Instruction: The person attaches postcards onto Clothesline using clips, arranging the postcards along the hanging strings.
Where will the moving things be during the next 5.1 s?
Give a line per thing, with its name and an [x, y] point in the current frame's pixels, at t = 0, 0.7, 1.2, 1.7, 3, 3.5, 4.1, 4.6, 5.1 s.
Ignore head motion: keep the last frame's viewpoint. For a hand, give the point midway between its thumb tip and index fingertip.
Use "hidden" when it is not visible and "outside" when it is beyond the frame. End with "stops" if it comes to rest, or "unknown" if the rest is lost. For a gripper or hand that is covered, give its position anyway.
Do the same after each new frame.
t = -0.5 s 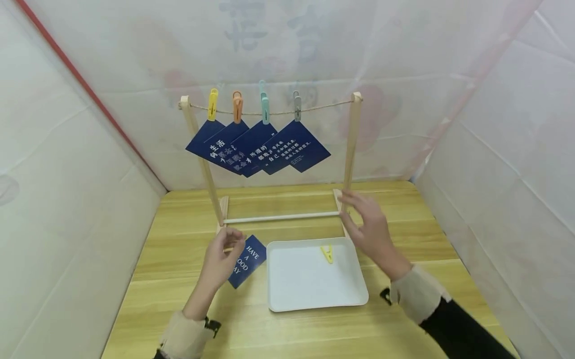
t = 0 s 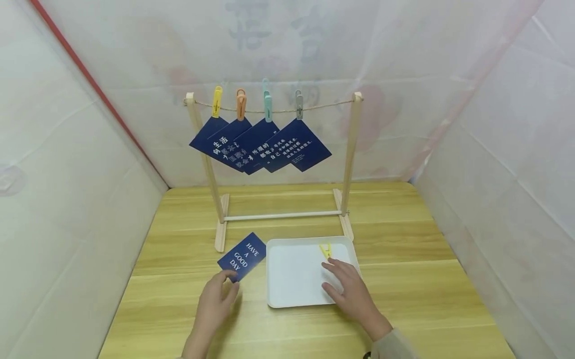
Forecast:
navy "HAVE A GOOD DAY" postcard: [243, 257] [243, 262] [245, 274] [244, 286] [248, 287] [242, 262] [258, 239] [266, 229] [275, 220]
yellow plastic clothespin: [326, 251] [326, 251] [323, 257] [321, 260] [326, 279] [326, 280] [331, 275] [339, 258] [346, 242]
left hand: [238, 282] [244, 289] [246, 304] [242, 310] [234, 284] [229, 268] [247, 246] [254, 234] [264, 227]
right hand: [328, 277] [322, 279] [322, 279] [321, 280] [324, 282] [325, 286] [329, 282] [338, 261] [346, 246]

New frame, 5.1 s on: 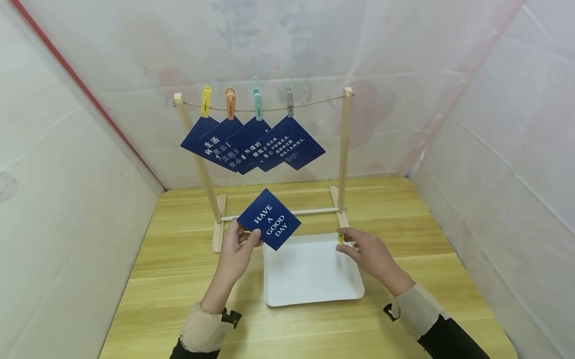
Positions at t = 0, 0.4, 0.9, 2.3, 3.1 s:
navy "HAVE A GOOD DAY" postcard: [269, 219] [274, 212] [280, 204] [299, 177] [306, 165]
yellow plastic clothespin: [341, 239] [347, 224] [349, 208] [349, 156] [336, 110]
left hand: [258, 226] [262, 218] [269, 208] [286, 178] [293, 168]
right hand: [342, 243] [350, 225] [351, 206] [354, 144] [340, 94]

